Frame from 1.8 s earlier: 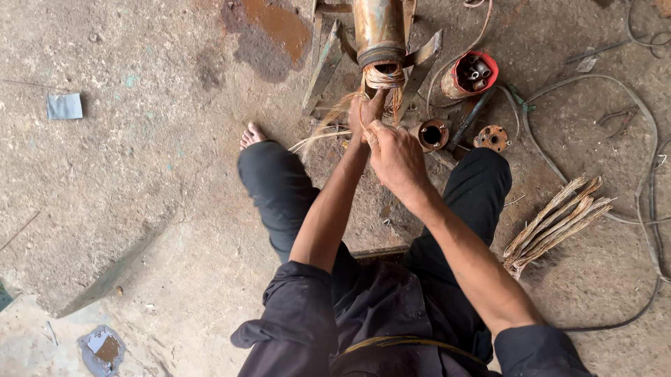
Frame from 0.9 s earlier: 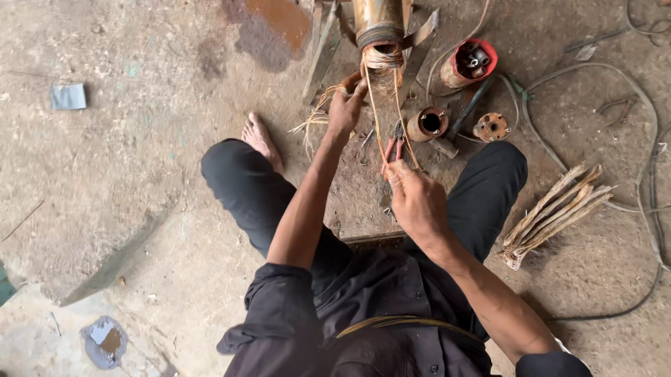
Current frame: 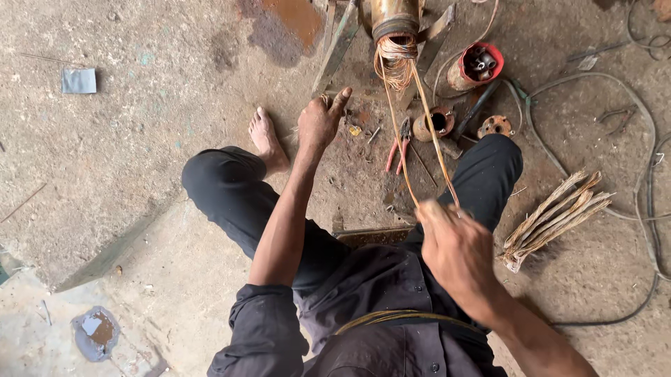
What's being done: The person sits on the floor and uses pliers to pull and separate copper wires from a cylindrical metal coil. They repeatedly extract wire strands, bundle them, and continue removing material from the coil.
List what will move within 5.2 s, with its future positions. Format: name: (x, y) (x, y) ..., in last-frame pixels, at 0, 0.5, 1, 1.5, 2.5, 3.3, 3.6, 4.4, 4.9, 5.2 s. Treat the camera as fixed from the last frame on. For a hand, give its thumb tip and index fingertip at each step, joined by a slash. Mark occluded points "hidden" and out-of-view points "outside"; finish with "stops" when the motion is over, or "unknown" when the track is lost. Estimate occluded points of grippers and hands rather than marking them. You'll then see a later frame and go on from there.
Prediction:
bundle of copper wire: (323, 102) (322, 108) (314, 103) (348, 125) (375, 117) (366, 145) (361, 129) (364, 153) (368, 136) (363, 120)
copper wire strand loop: (430, 188) (436, 197) (449, 215) (354, 153) hidden hidden hidden hidden hidden hidden
left hand: (350, 91)/(335, 118) (341, 98)/(333, 107) (327, 87)/(331, 104) (355, 94)/(364, 122) (378, 111)/(382, 124) (374, 129)/(378, 139) (372, 115)/(378, 130) (368, 121)/(375, 137) (378, 94)/(380, 99) (371, 93)/(380, 101)
right hand: (421, 207)/(421, 210) (438, 238)/(441, 237) (472, 258)/(475, 252) (382, 134)/(382, 138) (349, 140)/(397, 90) (350, 154)/(355, 140) (397, 126)/(393, 111) (379, 100)/(384, 97) (412, 101)/(409, 98) (400, 105)/(402, 98)

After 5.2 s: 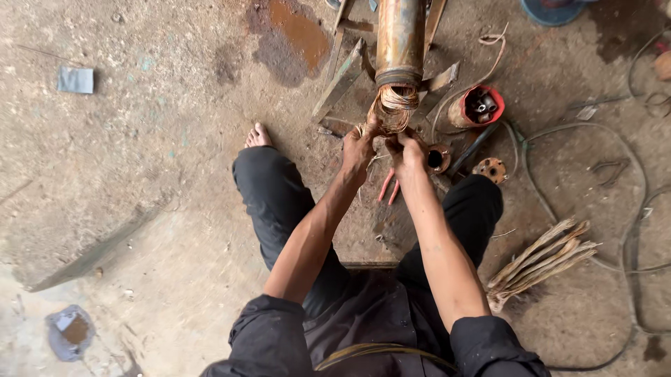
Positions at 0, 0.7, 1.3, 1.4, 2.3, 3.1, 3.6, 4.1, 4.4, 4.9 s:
bundle of copper wire: (362, 147) (361, 149) (363, 160) (361, 161) (356, 153) (354, 154) (342, 124) (327, 139) (329, 141) (335, 144)
copper wire strand loop: hidden hidden hidden hidden (388, 125) (392, 131) (390, 128) (388, 130) (386, 166) (392, 168)
left hand: (373, 122)/(380, 130) (373, 130)/(376, 133) (378, 136)/(377, 135) (388, 138)/(384, 135) (388, 137)/(392, 139) (387, 127)/(390, 133) (380, 119)/(362, 124) (387, 113)/(388, 120) (390, 113)/(392, 115) (386, 124)/(379, 127)
right hand: (398, 135)/(400, 128) (398, 143)/(398, 137) (397, 139)/(400, 131) (390, 130)/(393, 121) (406, 130)/(397, 124) (393, 143)/(390, 144) (393, 134)/(393, 137) (387, 140)/(383, 131) (382, 189)/(378, 180) (388, 197)/(383, 188)

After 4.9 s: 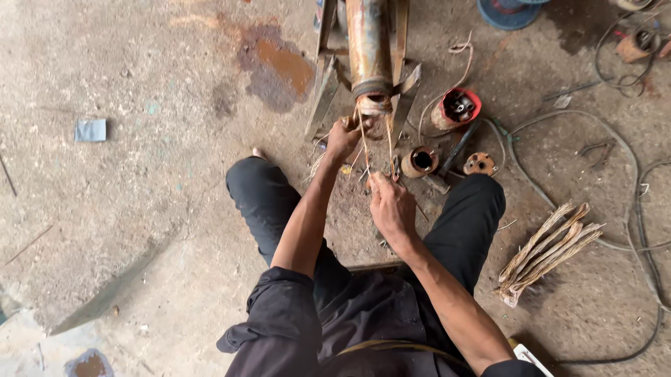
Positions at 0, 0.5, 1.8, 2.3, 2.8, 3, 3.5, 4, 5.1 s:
bundle of copper wire: (327, 149) (339, 135) (352, 145) (348, 155) (368, 153) (359, 165) (347, 174) (354, 193) (361, 200)
copper wire strand loop: (377, 157) (404, 190) (374, 151) (369, 144) hidden hidden hidden hidden hidden
left hand: (371, 121)/(367, 126) (363, 126)/(361, 114) (364, 142)/(377, 168) (358, 130)/(379, 152) (374, 167)/(377, 169) (366, 166)/(361, 171) (347, 158)/(350, 177) (354, 170)/(357, 188) (362, 155)/(367, 175)
right hand: (379, 185)/(373, 178) (415, 232)/(413, 233) (376, 158)/(382, 161) (375, 148)/(374, 141) (347, 196)/(389, 139) (341, 179)/(381, 136) (340, 164)/(339, 161) (358, 202)/(362, 176) (370, 134)/(374, 135)

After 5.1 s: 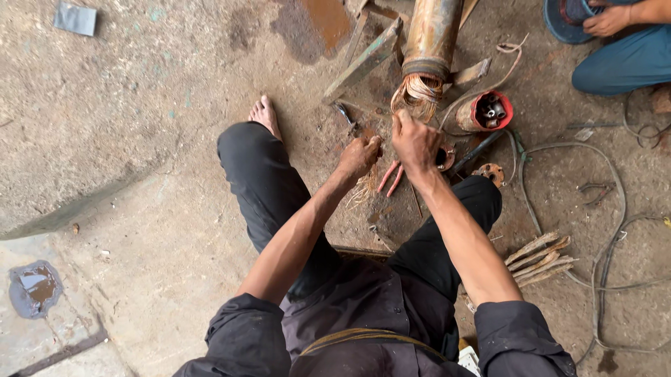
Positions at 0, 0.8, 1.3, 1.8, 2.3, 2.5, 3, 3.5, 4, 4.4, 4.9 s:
bundle of copper wire: (364, 183) (365, 179) (375, 125) (368, 158) (370, 153) (372, 152) (371, 151) (373, 142) (376, 147) (374, 152) (362, 154)
copper wire strand loop: hidden hidden (406, 116) (405, 119) (403, 116) (403, 110) (398, 106) (403, 112) (412, 161) (455, 217) (496, 251)
left hand: (379, 136)/(377, 158) (391, 120)/(388, 131) (403, 95)/(392, 106) (394, 104)/(391, 106) (394, 100)/(388, 101) (396, 99)/(384, 102) (402, 105)/(401, 109) (404, 100)/(403, 102) (407, 91)/(407, 96) (409, 94)/(409, 98) (392, 112)/(386, 125)
right hand: (395, 117)/(398, 118) (420, 123)/(416, 118) (416, 128)/(416, 117) (417, 116)/(420, 115) (425, 108)/(420, 110) (437, 114)/(436, 110) (407, 115)/(407, 113) (409, 125)/(402, 135) (403, 197)/(397, 199) (461, 286)/(454, 277) (544, 321)/(538, 301)

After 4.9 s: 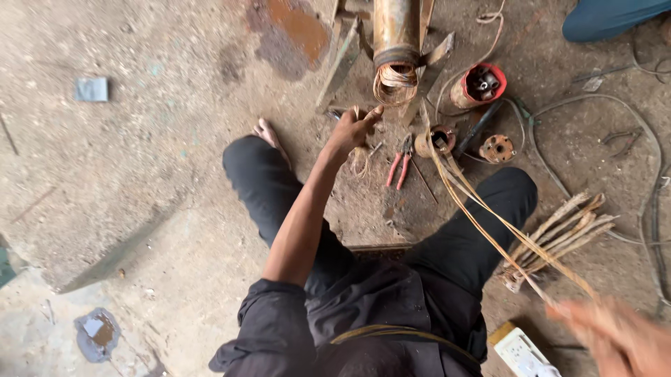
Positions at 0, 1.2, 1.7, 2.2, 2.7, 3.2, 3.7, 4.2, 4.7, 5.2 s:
bundle of copper wire: (361, 155) (354, 136) (354, 137) (366, 159) (371, 158) (363, 162) (357, 149) (343, 151) (357, 134) (349, 135)
copper wire strand loop: (498, 230) (375, 132) hidden hidden hidden hidden hidden hidden hidden hidden
copper wire strand loop: hidden hidden hidden hidden hidden hidden hidden hidden (398, 99) (415, 159)
left hand: (380, 108)/(379, 122) (360, 117)/(344, 139) (355, 120)/(338, 141) (371, 135)/(368, 155) (373, 132)/(359, 146) (366, 138)/(358, 155) (361, 123)/(357, 138) (379, 109)/(382, 126) (401, 101)/(399, 110) (396, 91)/(401, 105)
right hand: (558, 297)/(550, 276) (393, 130)/(385, 125) (389, 154)/(393, 120) (339, 174)/(368, 122) (371, 162)/(373, 156) (359, 177)/(365, 146) (395, 96)/(397, 87) (406, 97)/(407, 96) (414, 108)/(411, 119) (427, 195)/(416, 194)

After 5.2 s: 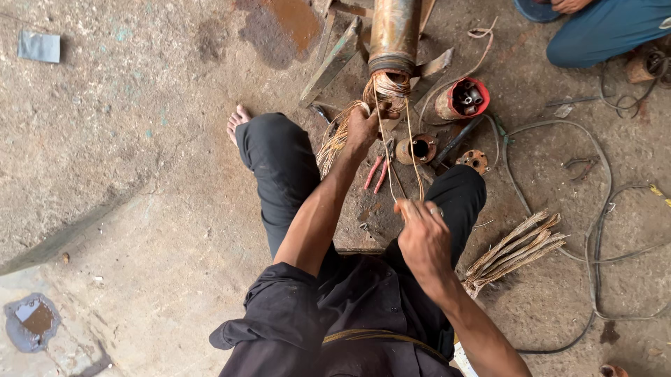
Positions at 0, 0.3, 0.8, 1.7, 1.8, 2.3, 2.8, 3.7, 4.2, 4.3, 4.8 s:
bundle of copper wire: (333, 141) (328, 144) (341, 144) (277, 118) (276, 119) (304, 134) (327, 134) (342, 154) (332, 159) (340, 163) (343, 157)
copper wire strand loop: (402, 173) (409, 204) (444, 257) (502, 152) (494, 138) (523, 201) (346, 125) hidden hidden hidden hidden
left hand: (384, 103)/(388, 117) (380, 104)/(384, 110) (373, 113)/(374, 119) (307, 109)/(309, 111) (298, 105)/(301, 106) (300, 102)/(326, 132) (336, 109)/(343, 136) (349, 133)/(351, 152) (336, 134)/(328, 150) (334, 134)/(323, 147) (352, 135)/(345, 148)
right hand: (411, 209)/(400, 207) (420, 263)/(410, 255) (506, 327)/(496, 314) (600, 119)/(583, 123) (591, 104)/(572, 106) (513, 146)/(501, 149) (360, 115)/(346, 117) (325, 157)/(354, 120) (326, 160)/(325, 155) (346, 171)/(346, 159) (374, 118)/(380, 109)

